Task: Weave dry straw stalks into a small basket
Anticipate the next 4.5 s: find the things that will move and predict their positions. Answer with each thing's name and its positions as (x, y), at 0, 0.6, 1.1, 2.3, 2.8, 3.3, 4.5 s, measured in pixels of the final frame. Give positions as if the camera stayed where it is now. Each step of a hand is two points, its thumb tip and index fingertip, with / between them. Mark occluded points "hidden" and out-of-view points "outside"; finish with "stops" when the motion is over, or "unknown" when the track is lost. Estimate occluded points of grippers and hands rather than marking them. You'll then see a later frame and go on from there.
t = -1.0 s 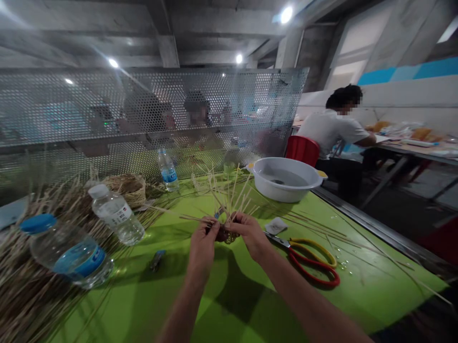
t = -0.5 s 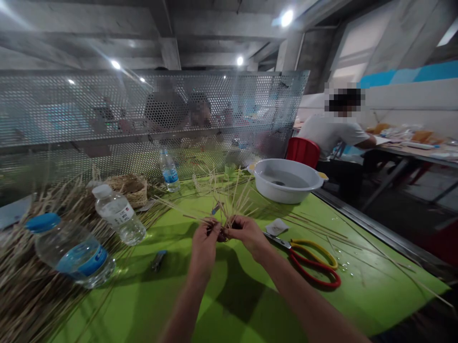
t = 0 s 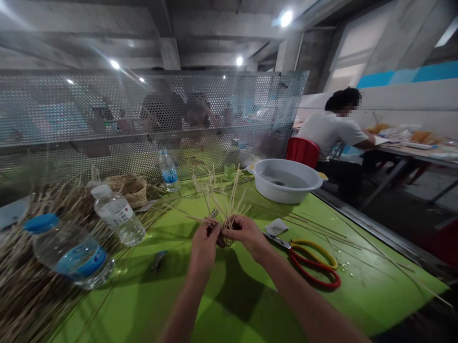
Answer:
right hand: (221, 234)/(227, 230) (224, 229)/(226, 228) stops

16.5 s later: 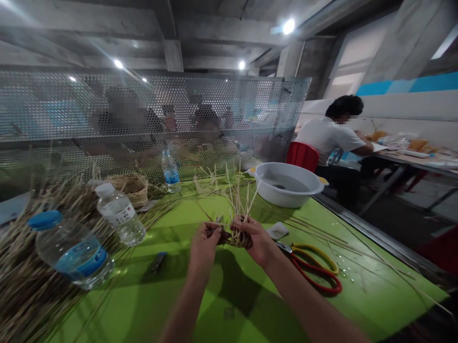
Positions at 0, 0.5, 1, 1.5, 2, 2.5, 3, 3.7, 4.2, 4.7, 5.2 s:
metal clip with blue tip: (219, 220) (217, 220) (217, 221) (221, 215) (220, 217) (219, 220) (219, 221) (222, 218) (221, 217) (224, 212) (217, 219)
left hand: (224, 226)/(220, 229) (221, 226)/(221, 230) (220, 225)/(216, 230) (229, 232)/(229, 231) (229, 230)/(233, 230) (229, 228)/(232, 230) (232, 231)/(236, 230) (235, 234)/(235, 230) (231, 233)/(232, 230) (217, 223)/(216, 222) (221, 223)/(222, 223)
right hand: (235, 225)/(236, 223) (234, 226)/(235, 223) (232, 230)/(235, 230) (230, 227)/(233, 226) (230, 226)/(232, 226) (234, 225)/(231, 222) (229, 229)/(232, 227) (234, 222)/(238, 222) (231, 224)/(233, 223) (241, 218)/(242, 216) (243, 218)/(245, 218)

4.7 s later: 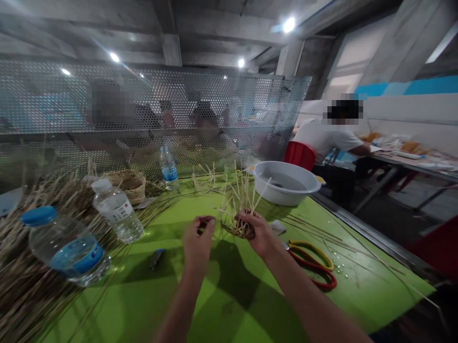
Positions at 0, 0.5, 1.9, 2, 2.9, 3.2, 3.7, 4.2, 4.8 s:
small unfinished woven straw basket: (239, 226) (237, 231) (230, 234) stops
metal clip with blue tip: (223, 210) (215, 216) (210, 218) stops
left hand: (215, 220)/(215, 220) (220, 221)/(220, 221) (218, 227)/(210, 225) (219, 226)/(211, 225) (224, 224)/(221, 219) stops
right hand: (239, 215)/(240, 214) (241, 215)/(243, 216) (228, 224)/(231, 224) (228, 224)/(231, 224) (228, 225)/(230, 223) (234, 218)/(232, 220) (230, 229)/(230, 223) stops

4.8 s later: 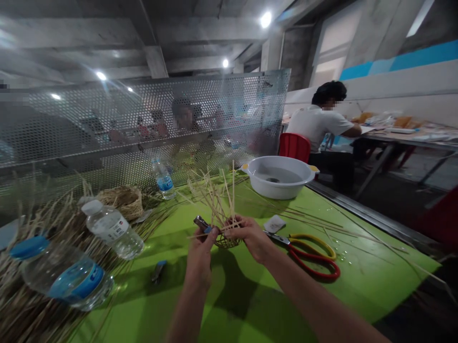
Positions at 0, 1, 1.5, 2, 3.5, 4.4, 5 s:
metal clip with blue tip: (203, 225) (203, 227) (208, 223) (211, 233) (173, 234) stops
left hand: (218, 228)/(215, 225) (218, 228)/(217, 224) (224, 232)/(220, 222) (206, 227)/(207, 227) (221, 237)/(219, 224) (220, 228)/(220, 238) (219, 229)/(214, 240)
right hand: (224, 235)/(226, 229) (221, 235)/(222, 228) (225, 228)/(228, 227) (229, 233)/(230, 230) (233, 226)/(234, 222) (227, 228)/(224, 226) (227, 232)/(226, 230)

